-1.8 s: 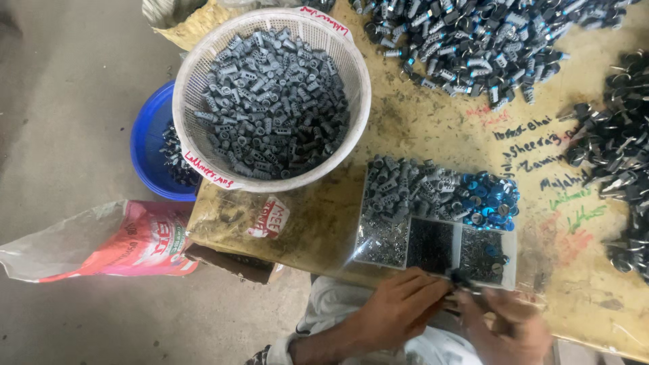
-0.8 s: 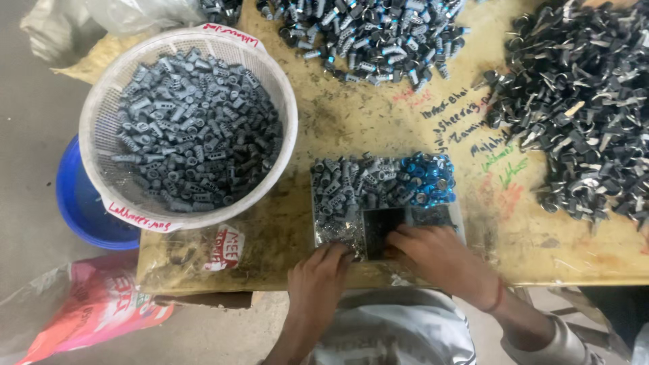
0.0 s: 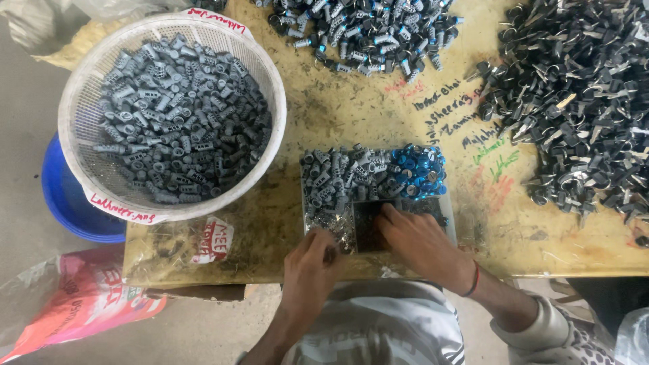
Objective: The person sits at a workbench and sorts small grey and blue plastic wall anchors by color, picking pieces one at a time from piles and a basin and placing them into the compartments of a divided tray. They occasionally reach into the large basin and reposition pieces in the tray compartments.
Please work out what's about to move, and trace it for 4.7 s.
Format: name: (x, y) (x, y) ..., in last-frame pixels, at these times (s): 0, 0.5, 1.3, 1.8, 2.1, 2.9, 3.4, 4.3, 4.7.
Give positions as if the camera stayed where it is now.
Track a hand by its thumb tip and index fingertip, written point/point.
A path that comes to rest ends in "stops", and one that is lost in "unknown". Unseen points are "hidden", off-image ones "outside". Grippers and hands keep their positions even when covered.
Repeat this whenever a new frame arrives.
left hand: (338, 253)/(332, 249) (353, 258)/(355, 249) (372, 251)/(378, 240) (371, 253)/(376, 244) (369, 248)/(375, 239) (375, 253)/(378, 240) (375, 254)/(378, 249) (387, 253)/(389, 246) (377, 242)/(384, 242)
right hand: (392, 241)/(382, 224) (382, 244)/(378, 229) (392, 254)/(388, 253) (389, 248)/(384, 242) (386, 245)/(382, 238) (390, 255)/(389, 245) (423, 242)/(422, 232) (426, 230)/(426, 221) (398, 248)/(399, 242)

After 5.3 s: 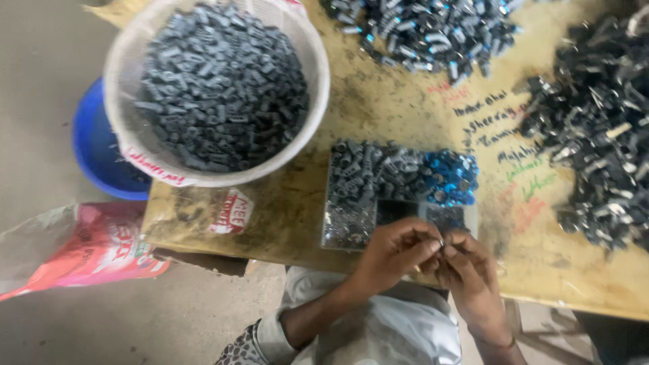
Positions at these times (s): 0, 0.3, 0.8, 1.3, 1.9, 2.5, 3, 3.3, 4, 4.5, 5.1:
grey slotted cylinder: hidden hidden hidden hidden hidden hidden hidden hidden (410, 248) outside (515, 230)
left hand: (433, 245)/(437, 241) (436, 245)/(439, 240) (443, 247)/(446, 246) (448, 250)/(448, 252) (400, 279)/(401, 276) (395, 258)/(399, 256) (397, 258)/(401, 257) (396, 258)/(401, 256) (392, 257)/(397, 256) (381, 256)/(384, 255) (384, 260)/(386, 257)
right hand: (449, 250)/(439, 246) (451, 253)/(448, 249) (456, 257)/(453, 241) (452, 256)/(454, 246) (393, 204)/(396, 186) (387, 198)/(395, 183) (395, 200)/(402, 187) (399, 203)/(403, 191) (415, 257)/(409, 237) (623, 241)/(620, 234) (514, 243)/(511, 231)

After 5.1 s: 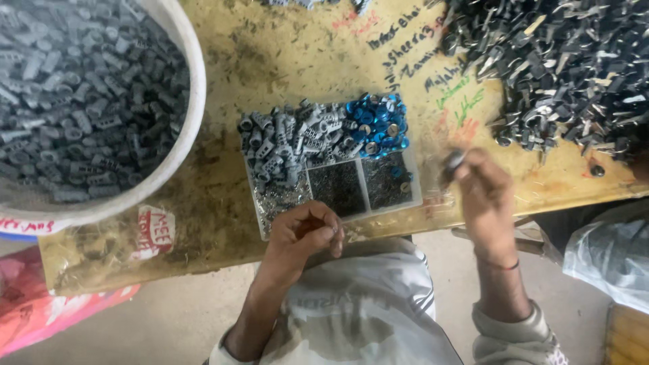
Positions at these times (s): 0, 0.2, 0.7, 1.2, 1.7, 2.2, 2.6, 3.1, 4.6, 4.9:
grey slotted cylinder: (453, 161) (368, 220) (356, 228) (352, 232) (359, 224) (359, 221) (352, 228) (344, 222) (338, 225) (349, 223)
blue metal cap: (396, 172) (396, 172) (396, 172) (396, 172) (402, 187) (379, 208) (360, 226) (352, 221) (344, 224) (352, 225)
black-headed keys on a ring: hidden hidden hidden hidden hidden hidden hidden (504, 123) (464, 134) (364, 216)
left hand: (331, 231)/(334, 227) (348, 233)/(351, 231) (348, 235)/(344, 236) (350, 240)/(347, 225) (355, 235)/(358, 231) (352, 251)/(363, 227) (353, 233)/(352, 219) (347, 227)/(348, 212) (340, 227)/(344, 210) (349, 230)/(350, 211)
right hand: (454, 174)/(449, 163) (384, 225)/(377, 208) (373, 225)/(362, 218) (374, 237)/(373, 217) (410, 196)/(408, 184) (370, 234)/(373, 218) (420, 199)/(410, 185) (505, 128)/(514, 121) (460, 141)/(461, 135) (386, 222)/(370, 207)

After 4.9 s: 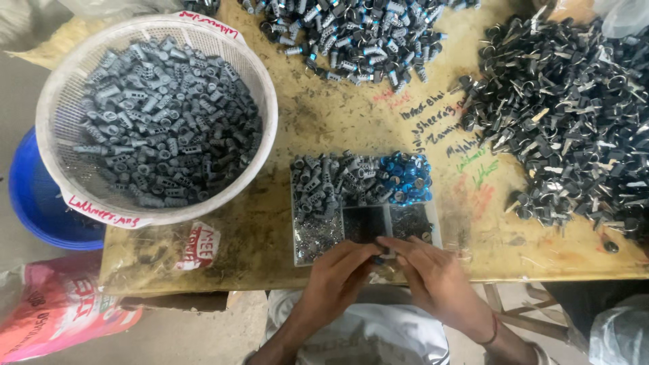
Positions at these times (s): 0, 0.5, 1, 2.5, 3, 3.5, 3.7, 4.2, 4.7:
grey slotted cylinder: (375, 261) (390, 293) hidden (463, 200) stops
blue metal cap: (378, 261) (393, 293) hidden (466, 211) stops
black-headed keys on a ring: (389, 254) hidden hidden (472, 226) stops
left hand: (373, 268)/(377, 249) (386, 299)/(389, 281) (383, 288)/(383, 257) (333, 253)/(335, 241) (348, 251)/(348, 243) (360, 246)/(366, 235) (361, 248)/(366, 236) (362, 251)/(363, 244) (366, 255)/(366, 248)
right hand: (408, 264)/(396, 247) (424, 300)/(394, 260) (450, 263)/(439, 237) (378, 249)/(369, 226) (371, 243)/(371, 230) (375, 242)/(358, 242) (372, 244)/(363, 245) (410, 242)/(411, 230) (418, 236)/(419, 225)

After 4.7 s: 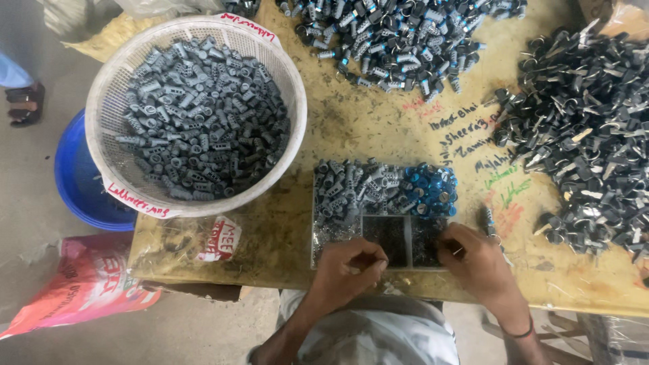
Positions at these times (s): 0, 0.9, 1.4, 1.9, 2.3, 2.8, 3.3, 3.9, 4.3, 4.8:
left hand: (383, 265)/(383, 258) (385, 261)/(390, 259) (377, 256)/(384, 255) (383, 258)/(389, 256) (397, 264)/(398, 261) (380, 276)/(384, 273) (378, 282)/(380, 278) (381, 281)/(380, 279) stops
right hand: (438, 251)/(440, 239) (406, 265)/(404, 261) (402, 260)/(402, 255) (407, 246)/(406, 244) (409, 250)/(403, 237) (422, 257)/(421, 246) (417, 219)/(406, 201) (412, 219)/(409, 211) (416, 222)/(418, 206) (418, 217)/(409, 201)

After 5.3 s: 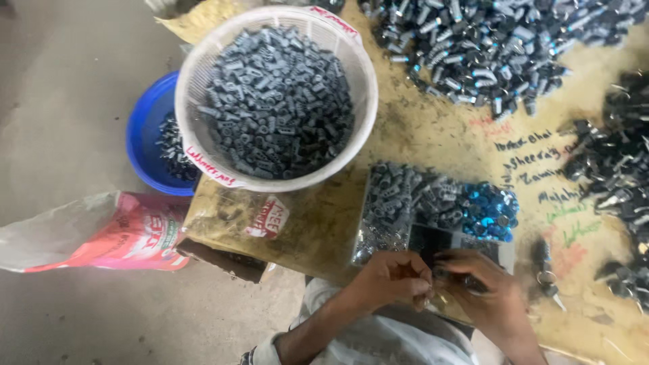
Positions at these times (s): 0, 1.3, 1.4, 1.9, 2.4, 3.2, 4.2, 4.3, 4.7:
grey slotted cylinder: (440, 272) (430, 289) (433, 290) (432, 288) (430, 287) (421, 283) (434, 278) stops
blue metal cap: hidden hidden hidden hidden hidden hidden hidden (451, 283) (439, 277)
left hand: (423, 284)/(426, 283) (420, 286)/(415, 290) (421, 285)/(418, 289) (422, 292)/(418, 293) (421, 290)/(418, 290) (418, 285)/(413, 282) (417, 293)/(427, 282) (419, 299)/(426, 288) (417, 303)/(429, 288)
right hand: (441, 286)/(444, 265) (441, 302)/(437, 275) (439, 300)/(440, 275) (441, 298)/(439, 279) (446, 295)/(440, 280) (438, 291)/(436, 278) (467, 285)/(455, 266) (460, 292)/(452, 274) (449, 283)/(448, 278)

